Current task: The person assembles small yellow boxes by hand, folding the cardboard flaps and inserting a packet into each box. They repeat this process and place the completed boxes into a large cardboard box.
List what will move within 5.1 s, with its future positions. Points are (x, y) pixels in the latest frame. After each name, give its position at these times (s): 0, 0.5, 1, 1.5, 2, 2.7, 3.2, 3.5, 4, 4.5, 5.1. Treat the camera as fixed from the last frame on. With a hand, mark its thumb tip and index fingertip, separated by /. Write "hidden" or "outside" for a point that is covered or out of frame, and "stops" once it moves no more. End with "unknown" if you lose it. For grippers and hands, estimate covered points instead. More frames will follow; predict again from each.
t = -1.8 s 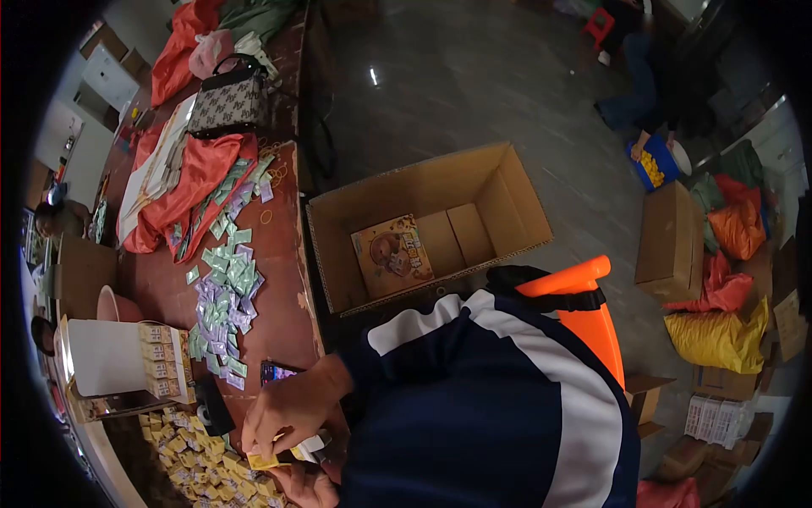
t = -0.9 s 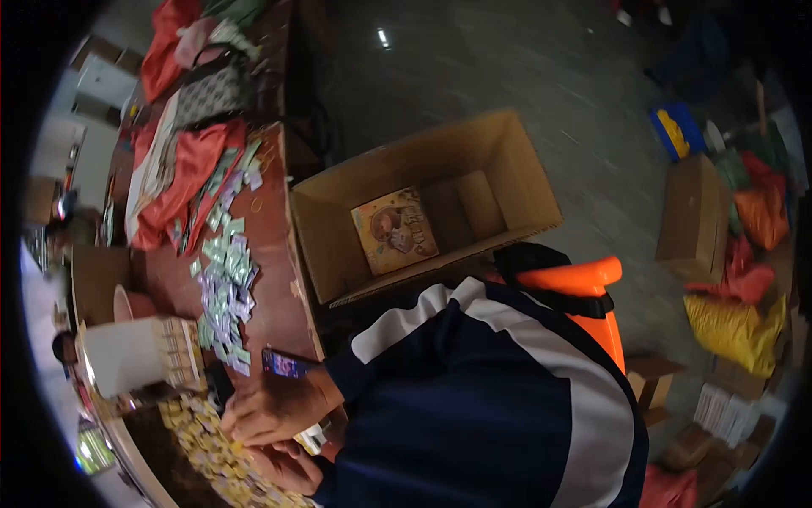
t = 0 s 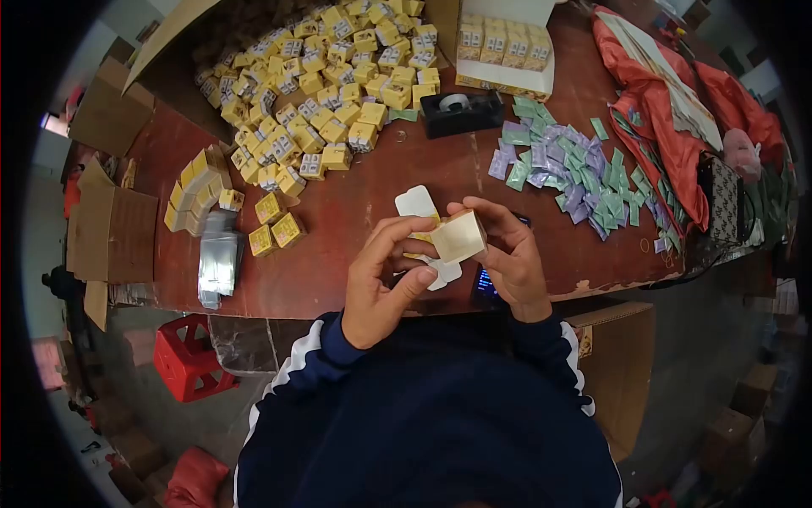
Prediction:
small yellow box: (457, 236) (448, 238) (452, 239) (459, 250) (468, 255) (467, 261) (453, 255) (450, 255) (433, 233) (434, 252) (410, 251)
left hand: (441, 275)/(432, 222) (417, 245)/(425, 219) (425, 246)/(429, 219) (442, 261)/(439, 233) (447, 264)/(453, 241) (445, 261)/(448, 247) (432, 243)/(438, 230) (431, 241)/(434, 227) (412, 246)/(411, 211) (427, 281)/(432, 226) (411, 281)/(406, 233)
right hand: (472, 253)/(465, 199) (463, 248)/(450, 201) (463, 267)/(448, 216) (458, 246)/(456, 211) (457, 249)/(455, 225) (449, 250)/(453, 230) (444, 246)/(451, 221) (434, 251)/(444, 226) (448, 234)/(440, 214) (448, 231)/(450, 230) (541, 184)/(537, 175)

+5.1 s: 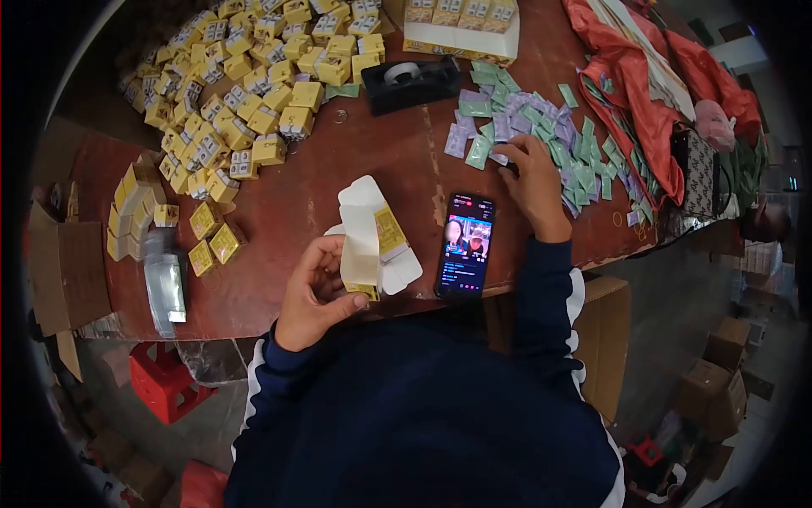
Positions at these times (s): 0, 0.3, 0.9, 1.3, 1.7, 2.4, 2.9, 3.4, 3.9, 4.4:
small yellow box: (360, 264) (376, 254) (377, 245) (388, 245) (388, 248) (381, 253) (316, 322) (283, 355) (358, 291) (389, 269)
purple packet: hidden (506, 150) (514, 145) (389, 249) (374, 249) hidden hidden hidden hidden hidden
left hand: (367, 299)/(353, 242) (366, 295)/(350, 235) (371, 283)/(352, 224) (385, 285)/(365, 226) (375, 287)/(353, 229) (360, 307)/(341, 249) (325, 355)/(312, 315) (285, 367)/(259, 337) (333, 329)/(305, 284) (379, 292)/(355, 251)
right hand: (506, 162)/(502, 152) (502, 155)/(502, 142) (532, 144)/(532, 142) (407, 236)/(405, 230) (414, 292)/(404, 235) (376, 308)/(366, 239) (312, 332)/(308, 273) (282, 342)/(251, 302) (338, 307)/(317, 285) (371, 268)/(355, 251)

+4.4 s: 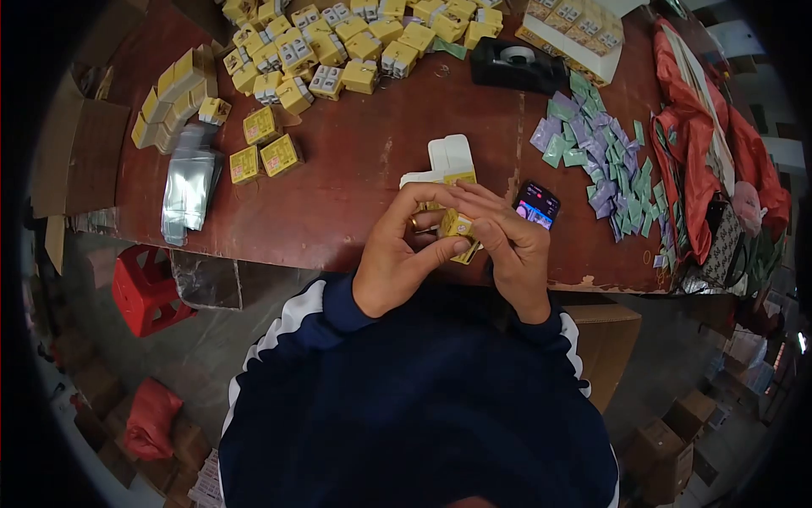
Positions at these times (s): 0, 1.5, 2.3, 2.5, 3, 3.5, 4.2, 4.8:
small yellow box: (459, 232) (312, 147) stops
small yellow box: hidden (449, 193) (463, 204) (460, 210) (445, 260) (450, 272) (495, 234) (483, 259)
left hand: (465, 250)/(455, 201) (425, 192)/(412, 171) (438, 194)/(436, 179) (441, 222)/(440, 215) (421, 266)/(417, 262) (447, 299)/(445, 243) (490, 259)/(475, 200) (479, 274)/(481, 237)
right hand: (470, 223)/(455, 201) (545, 212)/(542, 193) (505, 190)/(496, 191) (514, 207)/(537, 184) (468, 261)/(484, 236) (459, 319)/(453, 294) (496, 271)/(515, 201) (491, 267)/(484, 227)

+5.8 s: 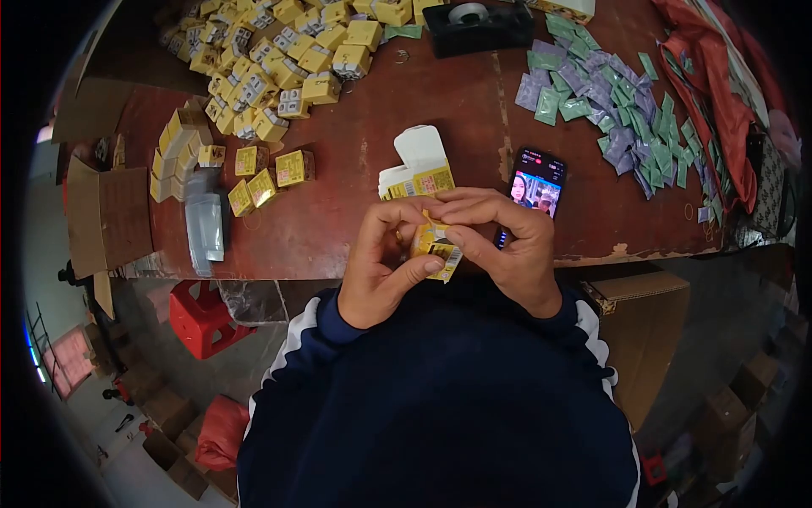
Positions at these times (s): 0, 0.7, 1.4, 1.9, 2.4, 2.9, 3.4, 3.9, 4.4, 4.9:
small yellow box: (436, 249) (429, 240) (391, 201) (406, 210) (436, 221) (444, 227) (454, 252) (446, 251) (438, 244) (439, 248)
green packet: (547, 105) (547, 105) (547, 105) (543, 109) (546, 135) (443, 229) hidden hidden hidden hidden
left hand: (439, 266)/(421, 220) (440, 257)/(422, 188) (405, 231)/(374, 159) (415, 235)/(393, 161) (431, 253)/(409, 171) (440, 259)/(422, 184) (443, 285)/(462, 251) (441, 262)/(423, 180) (442, 260)/(411, 172) (443, 259)/(419, 182)
right hand: (452, 236)/(446, 218) (452, 258)/(438, 221) (545, 123)/(558, 95) (546, 115)/(554, 104) (542, 145)/(554, 142) (469, 226)/(461, 198) (443, 285)/(435, 216) (441, 260)/(428, 218) (444, 249)/(429, 216) (442, 253)/(427, 220)

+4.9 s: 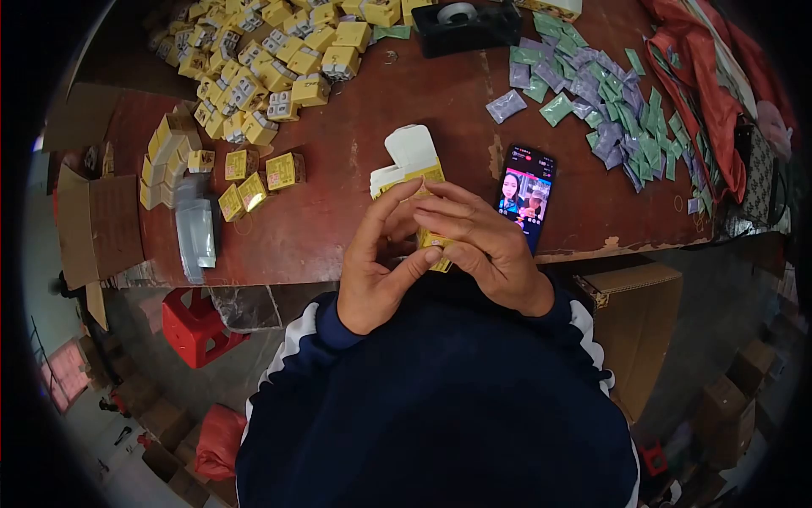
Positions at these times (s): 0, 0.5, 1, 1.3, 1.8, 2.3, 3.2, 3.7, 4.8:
small yellow box: (434, 246) (401, 199) (305, 143) stops
small yellow box: hidden (417, 190) (417, 190) (412, 197) (415, 208) (427, 235) (431, 250) (415, 241) (434, 231)
left hand: (438, 257)/(412, 181) (397, 224)/(389, 192) (384, 198)/(357, 166) (404, 210)/(365, 165) (397, 221)/(396, 216) (397, 242)/(402, 228) (414, 270)/(423, 217) (425, 268)/(393, 205) (405, 256)/(367, 180)
right hand: (437, 251)/(422, 218) (496, 198)/(477, 154) (500, 168)/(495, 155) (431, 191)/(455, 193) (462, 185)/(469, 167) (450, 236)/(456, 213) (433, 279)/(432, 266) (449, 277)/(444, 204) (434, 249)/(428, 183)

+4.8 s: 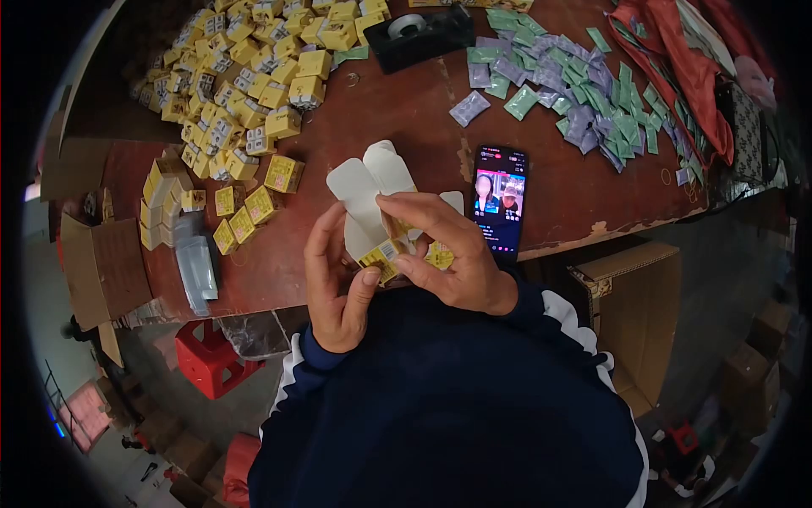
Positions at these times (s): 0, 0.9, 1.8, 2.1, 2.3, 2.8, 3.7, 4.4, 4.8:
small yellow box: (378, 244) (389, 272) (394, 264) (396, 264) (393, 266) (388, 260) (387, 263) (352, 223) (365, 249)
stack of flat box blanks: (396, 197) (396, 197) (396, 197) (396, 197) (396, 197) (396, 197) (391, 202) (359, 167) (359, 167)
left hand: (374, 270)/(329, 203) (382, 279)/(383, 253) (386, 268)/(384, 238) (389, 269)/(387, 236) (383, 263)/(381, 241) (397, 275)/(368, 213) (376, 264)/(394, 223) (342, 222)/(345, 175) (353, 256)/(352, 203)
right hand: (402, 259)/(385, 198) (403, 275)/(383, 235) (396, 244)/(399, 233) (400, 244)/(405, 239) (402, 257)/(406, 246) (408, 280)/(383, 243) (441, 261)/(420, 228) (476, 112)/(458, 94) (479, 111)/(474, 96)

